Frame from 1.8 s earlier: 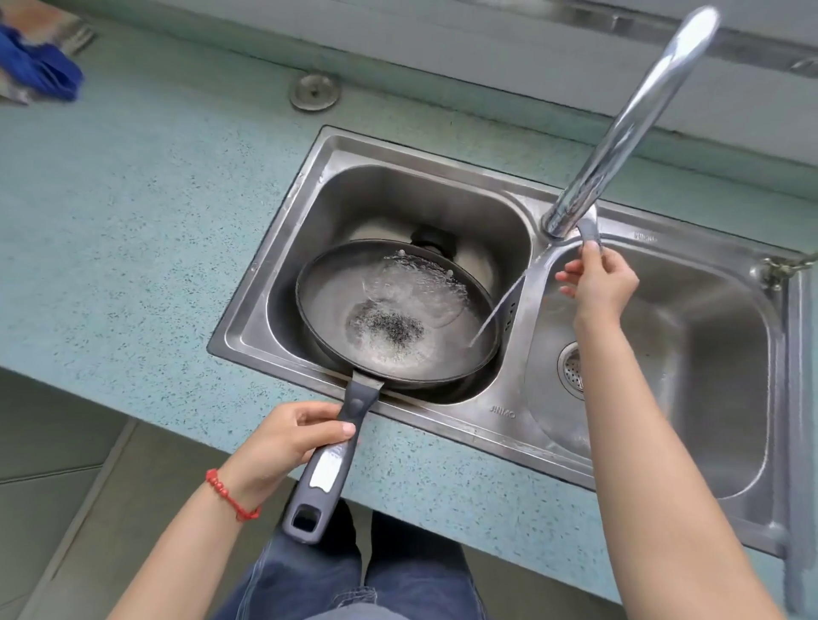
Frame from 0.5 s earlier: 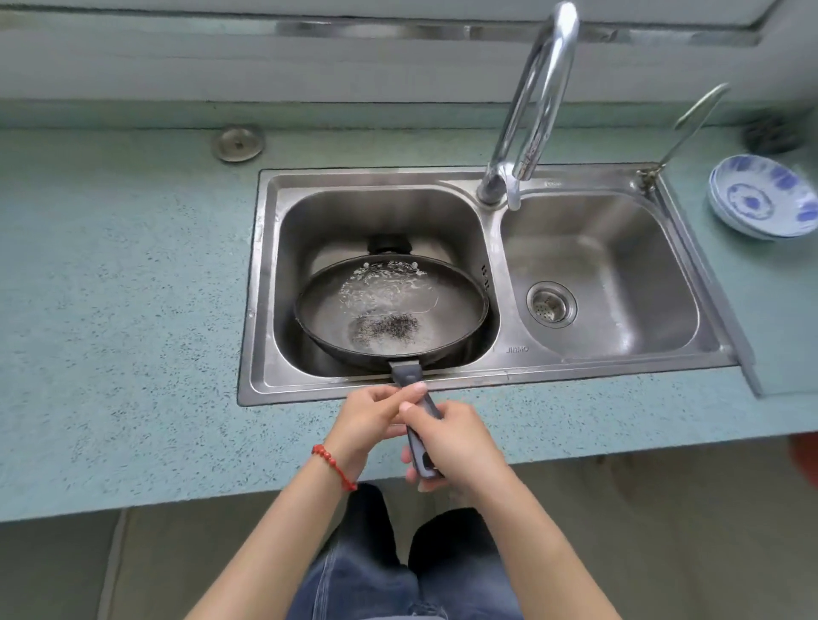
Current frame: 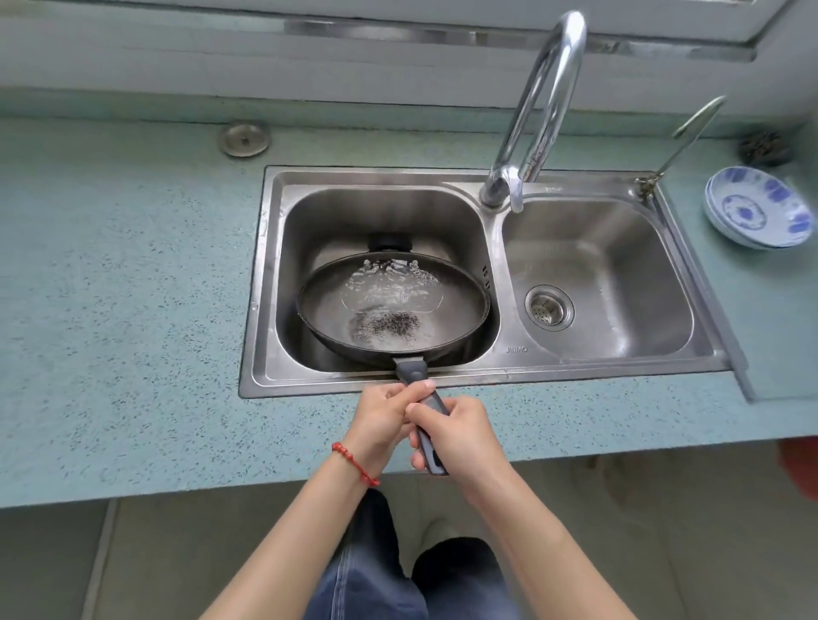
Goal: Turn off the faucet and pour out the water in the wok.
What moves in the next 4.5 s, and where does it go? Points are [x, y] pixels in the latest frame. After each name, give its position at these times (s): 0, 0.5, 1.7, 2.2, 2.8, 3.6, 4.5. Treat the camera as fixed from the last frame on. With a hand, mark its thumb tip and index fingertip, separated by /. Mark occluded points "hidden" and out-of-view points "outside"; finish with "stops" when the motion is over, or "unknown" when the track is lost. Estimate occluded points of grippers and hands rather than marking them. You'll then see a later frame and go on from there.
black wok with long handle: [392, 306] [391, 293] [413, 249] [364, 205] [374, 199] [413, 246] [386, 225]
left hand: [434, 383]/[426, 409] [456, 403]/[462, 410] [464, 413]/[467, 414] [454, 413]/[462, 401] [445, 391]/[441, 396] [463, 405]/[450, 406] [473, 402]/[463, 413]
right hand: [412, 416]/[412, 432] [438, 480]/[452, 497] [448, 491]/[453, 496] [446, 506]/[438, 486] [440, 461]/[435, 473] [444, 478]/[445, 495] [462, 485]/[442, 456]

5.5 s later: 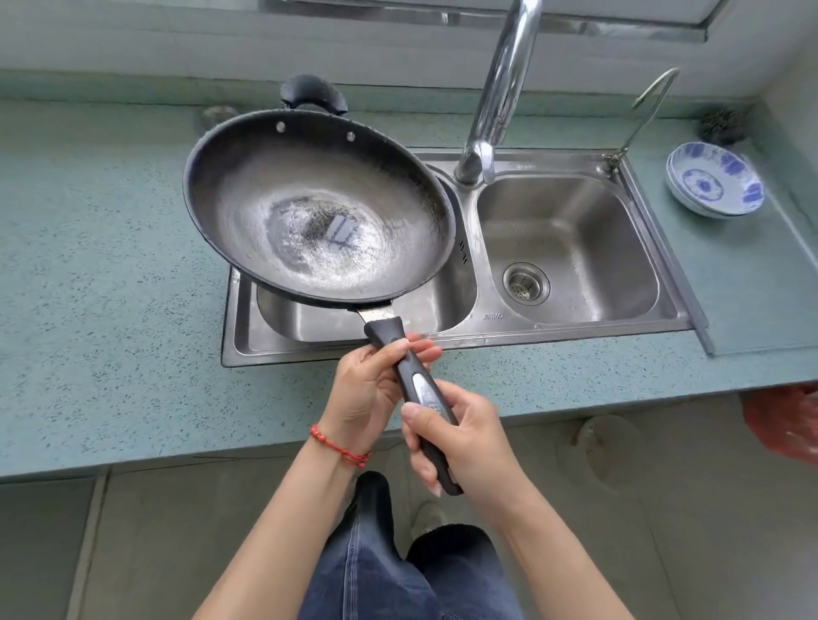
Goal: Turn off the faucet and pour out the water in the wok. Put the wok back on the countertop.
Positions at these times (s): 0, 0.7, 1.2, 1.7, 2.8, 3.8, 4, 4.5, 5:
black wok with long handle: [320, 210] [332, 226] [333, 278] [132, 569] hidden hidden hidden hidden hidden
left hand: [407, 340]/[424, 336] [418, 350]/[420, 359] [458, 381]/[467, 394] [383, 551]/[396, 558] outside unknown
right hand: [401, 406]/[408, 410] [408, 405]/[416, 417] [477, 448]/[493, 459] outside outside unknown

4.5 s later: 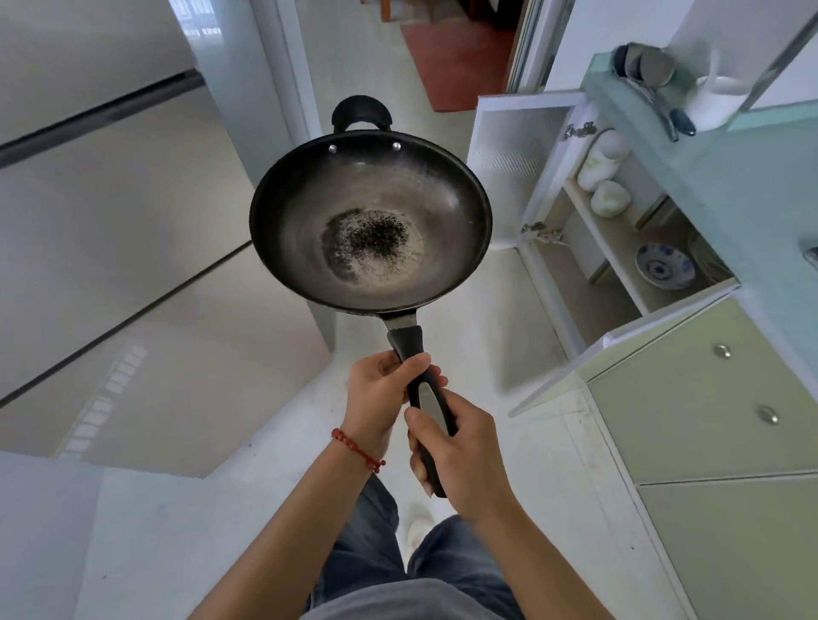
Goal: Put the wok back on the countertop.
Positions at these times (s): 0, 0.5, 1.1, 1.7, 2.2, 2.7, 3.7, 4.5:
black wok with long handle: [371, 222] [384, 73] [499, 42] [675, 37] [775, 51] outside outside outside
left hand: [426, 357]/[431, 367] [403, 187]/[405, 193] [491, 144]/[492, 152] [618, 140]/[616, 140] [694, 137]/[692, 134] [765, 160]/[766, 159] [792, 175]/[795, 170] outside/[811, 191]
right hand: [403, 405]/[405, 419] [377, 202]/[377, 211] [470, 150]/[465, 156] [590, 131]/[581, 137] [663, 124]/[655, 123] [740, 148]/[736, 146] [770, 167]/[769, 165] [812, 183]/[809, 189]

